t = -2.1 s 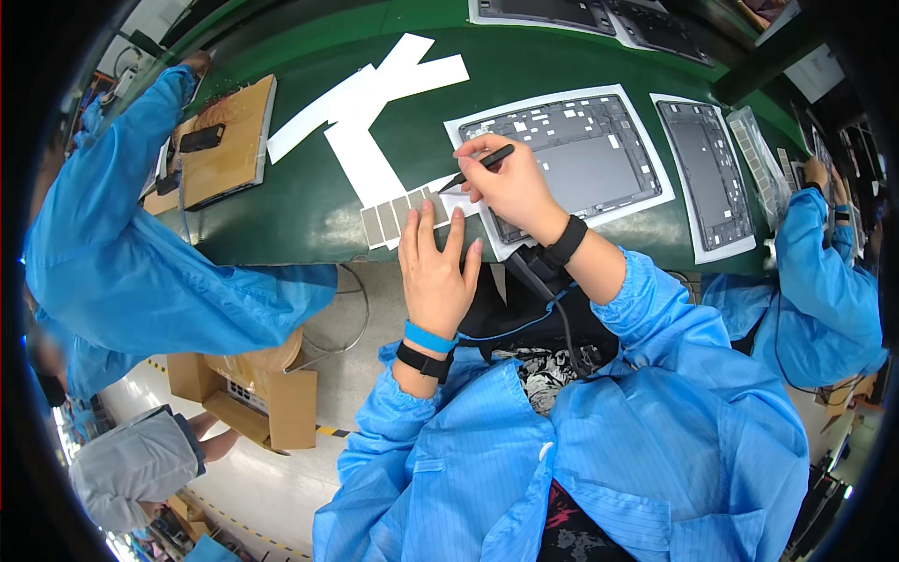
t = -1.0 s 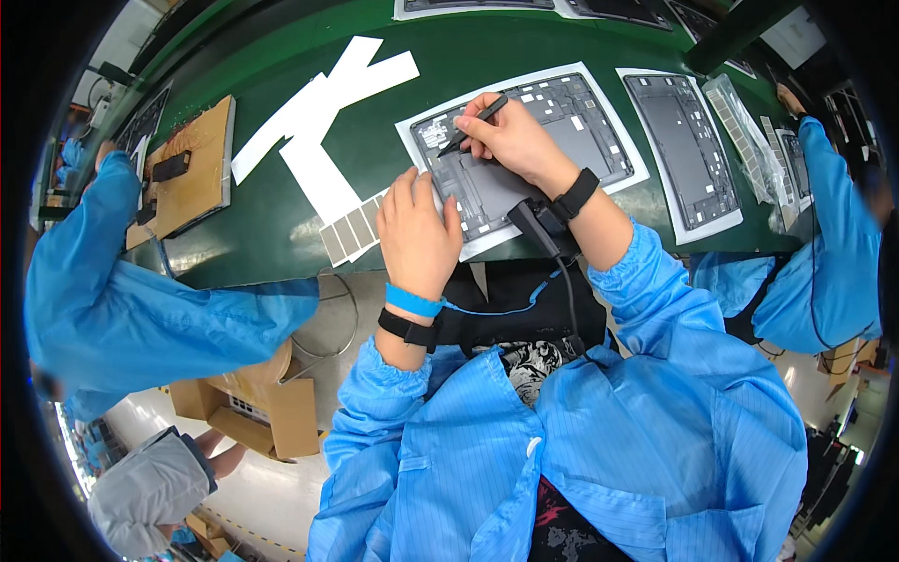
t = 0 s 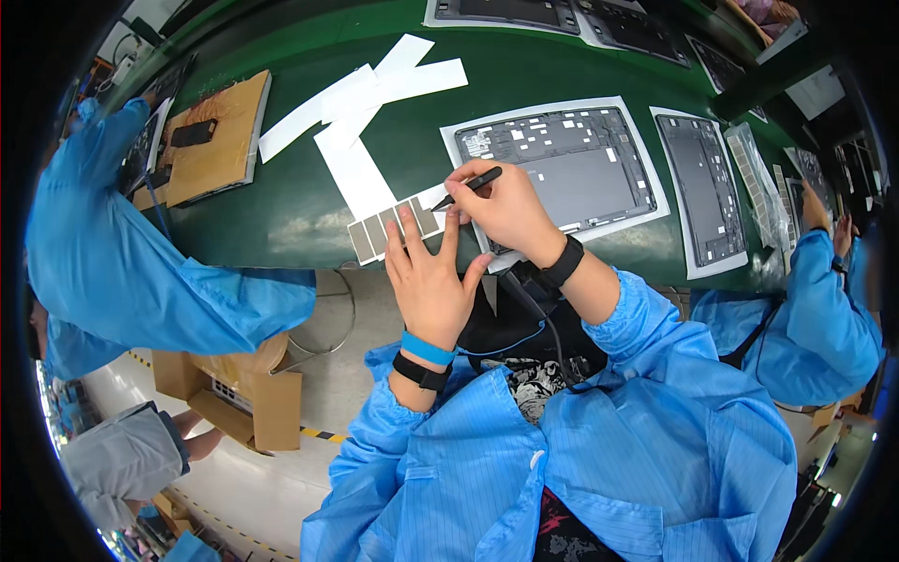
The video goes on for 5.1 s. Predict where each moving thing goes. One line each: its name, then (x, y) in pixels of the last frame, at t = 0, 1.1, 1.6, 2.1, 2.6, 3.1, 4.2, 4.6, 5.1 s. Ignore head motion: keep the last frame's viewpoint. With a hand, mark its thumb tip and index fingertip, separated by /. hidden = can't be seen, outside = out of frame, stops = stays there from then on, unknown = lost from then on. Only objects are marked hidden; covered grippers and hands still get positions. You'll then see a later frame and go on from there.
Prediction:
black tweezers: (468, 188) (538, 204) (518, 177) (469, 194) (676, 174) (672, 174) (640, 174) (630, 179) (646, 167)
white strip of gray adhesive pads: (398, 225) (403, 223) (403, 223) (401, 223) (410, 209) stops
tablet housing on white sheet: (555, 173) (555, 173) (555, 173) (555, 173) (555, 173) (555, 173) (545, 167) (536, 170) (477, 42)
left hand: (483, 254)/(451, 211) (500, 251)/(483, 218) (499, 249)/(480, 218) (475, 264)/(446, 228) (582, 247)/(575, 215) (623, 245)/(620, 205) (510, 191)/(483, 184) (457, 170)/(440, 177) outside
right hand: (449, 185)/(451, 188) (523, 200)/(522, 203) (507, 167)/(505, 185) (451, 192)/(453, 194) (671, 160)/(674, 154) (662, 168)/(666, 169) (646, 172)/(652, 178) (635, 186)/(643, 183) (620, 155)/(616, 168)

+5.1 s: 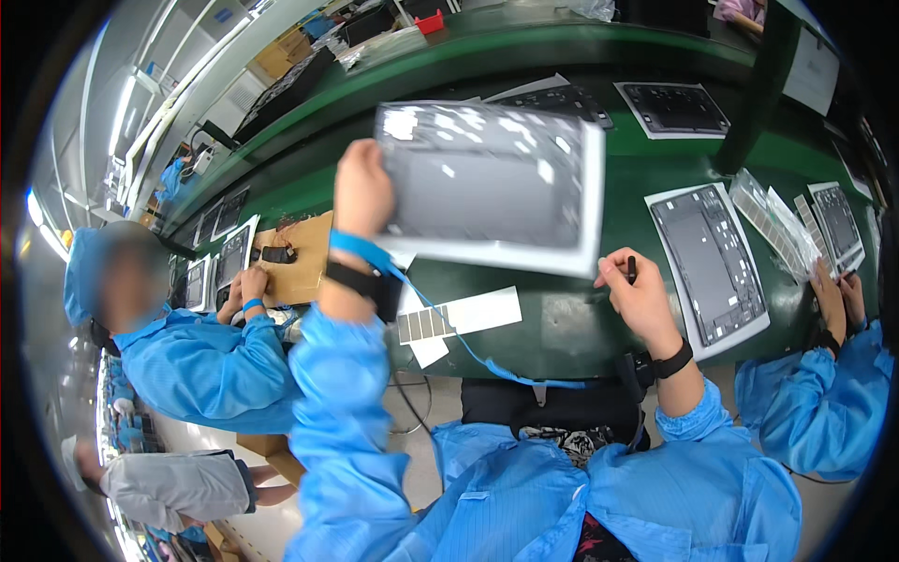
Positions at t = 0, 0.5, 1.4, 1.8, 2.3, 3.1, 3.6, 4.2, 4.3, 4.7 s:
black tweezers: (631, 268) (612, 293) (600, 290) (595, 136) (620, 182) (661, 280) (642, 281) (489, 306) stops
white strip of gray adhesive pads: (455, 316) (455, 316) (455, 316) (455, 316) (455, 316) (455, 316) (434, 319) stops
tablet housing on white sheet: (485, 180) (308, 160) (296, 180) stops
tablet housing on white sheet: (555, 103) (555, 103) (555, 103) (523, 116) (508, 116) (550, 290) (555, 286) (551, 296) stops
left hand: (376, 152)/(376, 149) (255, 155)/(254, 154) (469, 132)/(456, 141) (464, 151)/(455, 156) (452, 134)/(459, 133) (464, 323)/(468, 308) (477, 337)/(456, 318) (482, 349)/(466, 322) (482, 350)/(466, 325) (483, 353)/(474, 329)
right hand: (603, 265)/(605, 276) (600, 291)/(613, 293) (590, 287)/(607, 293) (594, 143)/(596, 146) (560, 106)/(569, 112) (645, 279)/(661, 295) (638, 271)/(653, 282) (479, 300)/(484, 307) stops

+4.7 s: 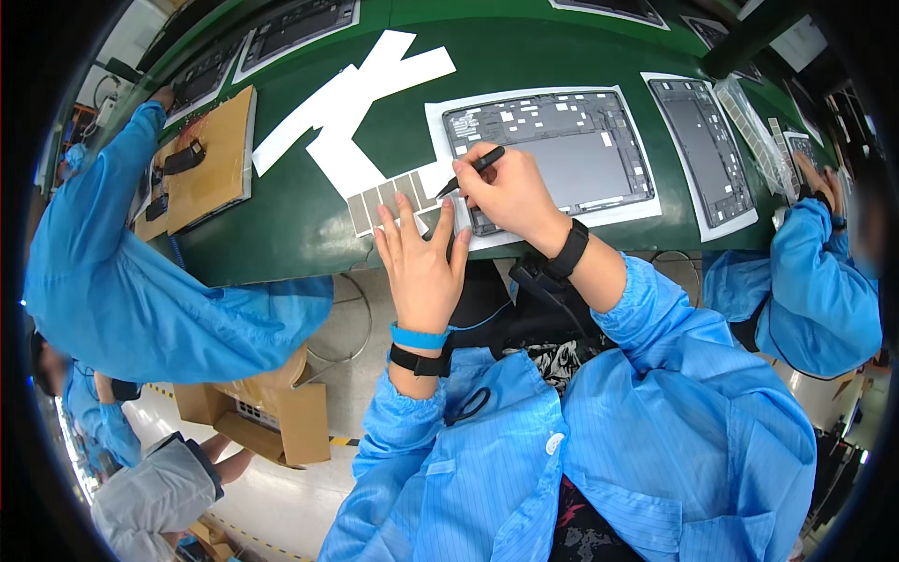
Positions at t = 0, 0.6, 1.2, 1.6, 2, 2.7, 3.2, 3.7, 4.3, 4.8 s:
black tweezers: (471, 171) (503, 124) (498, 131) (495, 141) (447, 151) (519, 186) (518, 188) (519, 153) (459, 152) (676, 161)
white strip of gray adhesive pads: (399, 198) (392, 200) (386, 204) (399, 198) (398, 200) (395, 199) (395, 199) (395, 199) (398, 198) (450, 175)
left hand: (461, 232)/(446, 202) (457, 198)/(438, 185) (476, 180)/(456, 149) (470, 224)/(435, 185) (475, 236)/(440, 196) (475, 230)/(449, 200) (477, 231)/(451, 197) (501, 232)/(459, 196) (469, 233)/(429, 196) (615, 212)/(602, 177)
right hand: (458, 169)/(461, 176) (494, 110)/(487, 117) (487, 124)/(490, 133) (482, 126)/(479, 142) (435, 149)/(441, 157) (507, 179)/(502, 181) (508, 181)/(502, 188) (507, 142)/(501, 159) (452, 140)/(446, 145) (669, 151)/(660, 152)

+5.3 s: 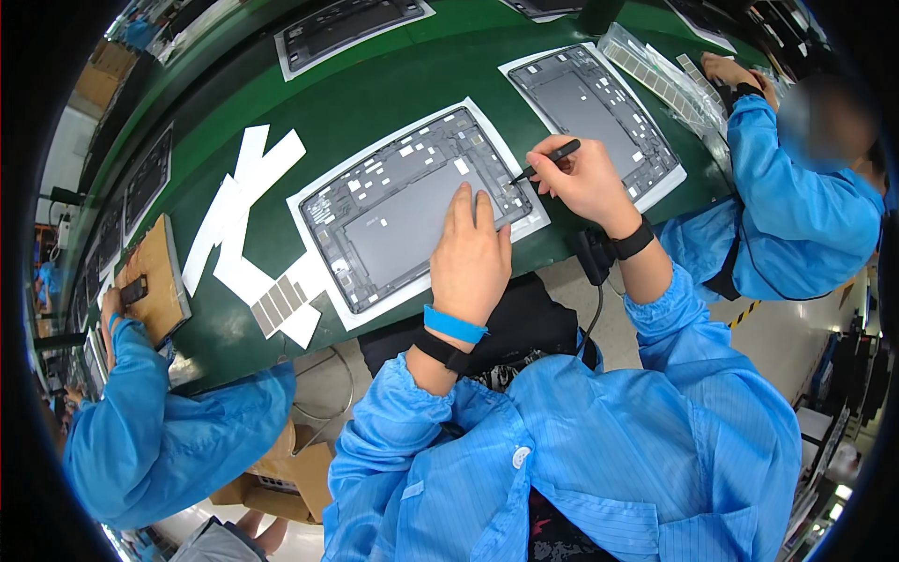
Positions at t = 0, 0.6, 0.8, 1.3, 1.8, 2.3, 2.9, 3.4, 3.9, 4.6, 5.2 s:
black tweezers: (545, 162) (545, 165) (591, 139) (512, 164) (507, 156) (541, 167) (544, 162) (547, 98) (592, 153) (340, 235) (369, 184)
white strip of gray adhesive pads: (291, 294) (291, 294) (291, 294) (291, 294) (291, 294) (291, 294) (291, 294) (291, 294) (291, 294) (299, 308) (306, 309)
tablet housing on white sheet: (416, 207) (416, 207) (416, 207) (405, 198) (205, 86) (203, 124) (172, 135) hidden hidden hidden hidden
tablet housing on white sheet: (348, 27) (348, 27) (348, 27) (348, 27) (348, 27) (348, 27) (301, 27) (370, 131) (418, 196) stops
left hand: (504, 227)/(483, 193) (530, 222)/(504, 183) (517, 219)/(493, 175) (310, 238)/(306, 251) (148, 148)/(153, 152) (163, 129)/(158, 139) (231, 80)/(227, 85) (244, 200)/(262, 211) (350, 297)/(321, 276) (375, 308)/(345, 284) (356, 285)/(331, 266)
right hand: (533, 158)/(533, 164) (534, 162)/(537, 167) (571, 124)/(565, 141) (505, 162)/(517, 162) (486, 164)/(487, 162) (528, 182)/(533, 157) (531, 162)/(533, 158) (510, 94)/(493, 110) (554, 144)/(559, 163) (327, 247)/(338, 245) (349, 183)/(346, 183)

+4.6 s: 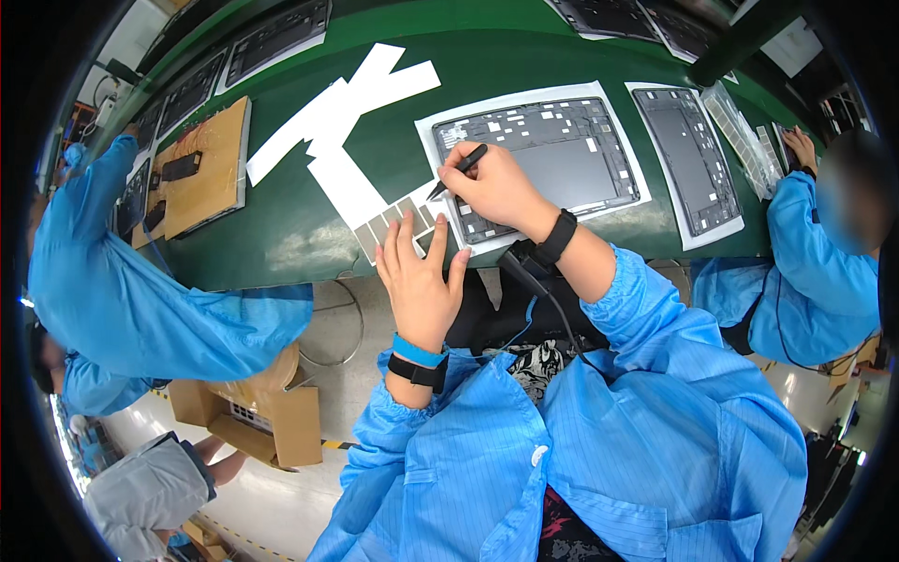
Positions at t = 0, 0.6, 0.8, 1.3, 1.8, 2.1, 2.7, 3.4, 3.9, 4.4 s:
black tweezers: (458, 170) (500, 135) (493, 139) (492, 139) (506, 166) (465, 191) (514, 185) (506, 190) (464, 198) (535, 157)
white strip of gray adhesive pads: (402, 222) (395, 230) (380, 234) (380, 234) (402, 223) stops
left hand: (465, 251)/(442, 219) (456, 223)/(435, 196) (460, 198)/(438, 171) (466, 194)/(442, 163) (470, 249)/(435, 210) (472, 263)/(439, 225) (465, 251)/(437, 216) (492, 236)/(460, 201) (476, 269)/(439, 226) (472, 265)/(440, 221)
right hand: (442, 176)/(450, 179) (484, 127)/(476, 126) (478, 135)/(473, 137) (477, 137)/(476, 142) (485, 159)/(486, 170) (447, 194)/(455, 198) (498, 176)/(490, 173) (489, 187)/(491, 190) (449, 200)/(454, 204) (523, 152)/(512, 145)

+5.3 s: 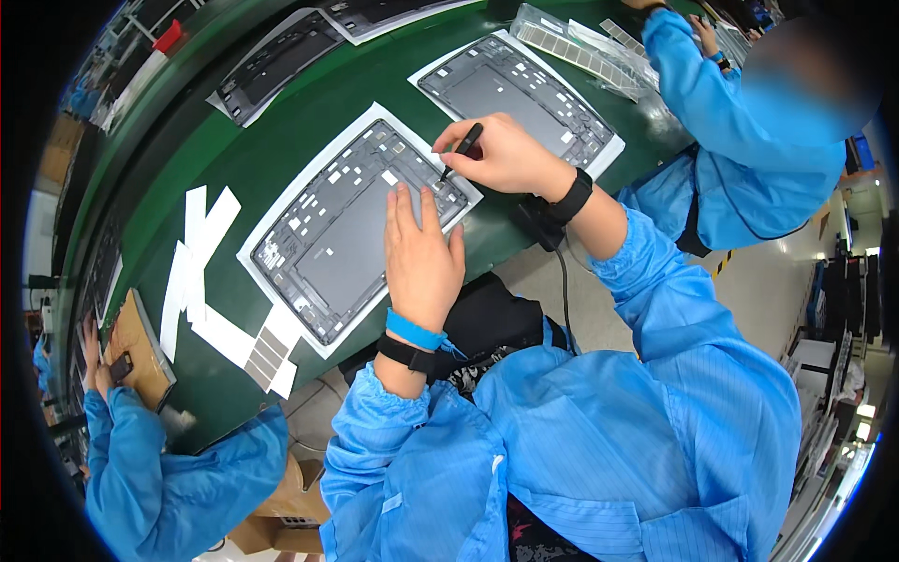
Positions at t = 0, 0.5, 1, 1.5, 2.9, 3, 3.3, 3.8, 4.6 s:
black tweezers: (461, 152) (477, 134) (449, 209) (454, 214) (475, 228) (472, 229) (479, 214) (481, 174) (265, 284)
tablet housing on white sheet: (358, 228) (358, 228) (349, 228) (350, 222) (127, 206) (127, 206) hidden hidden hidden
tablet housing on white sheet: (277, 63) (277, 63) (277, 63) (277, 63) (231, 100) (224, 100) (148, 147) (349, 244) (326, 248)
right hand: (447, 156)/(439, 149) (459, 134)/(457, 138) (453, 215)/(436, 188) (451, 217)/(442, 185) (476, 216)/(476, 210) (476, 216)/(477, 210) (445, 215)/(447, 203) (452, 190)/(457, 188) (245, 289)/(268, 295)

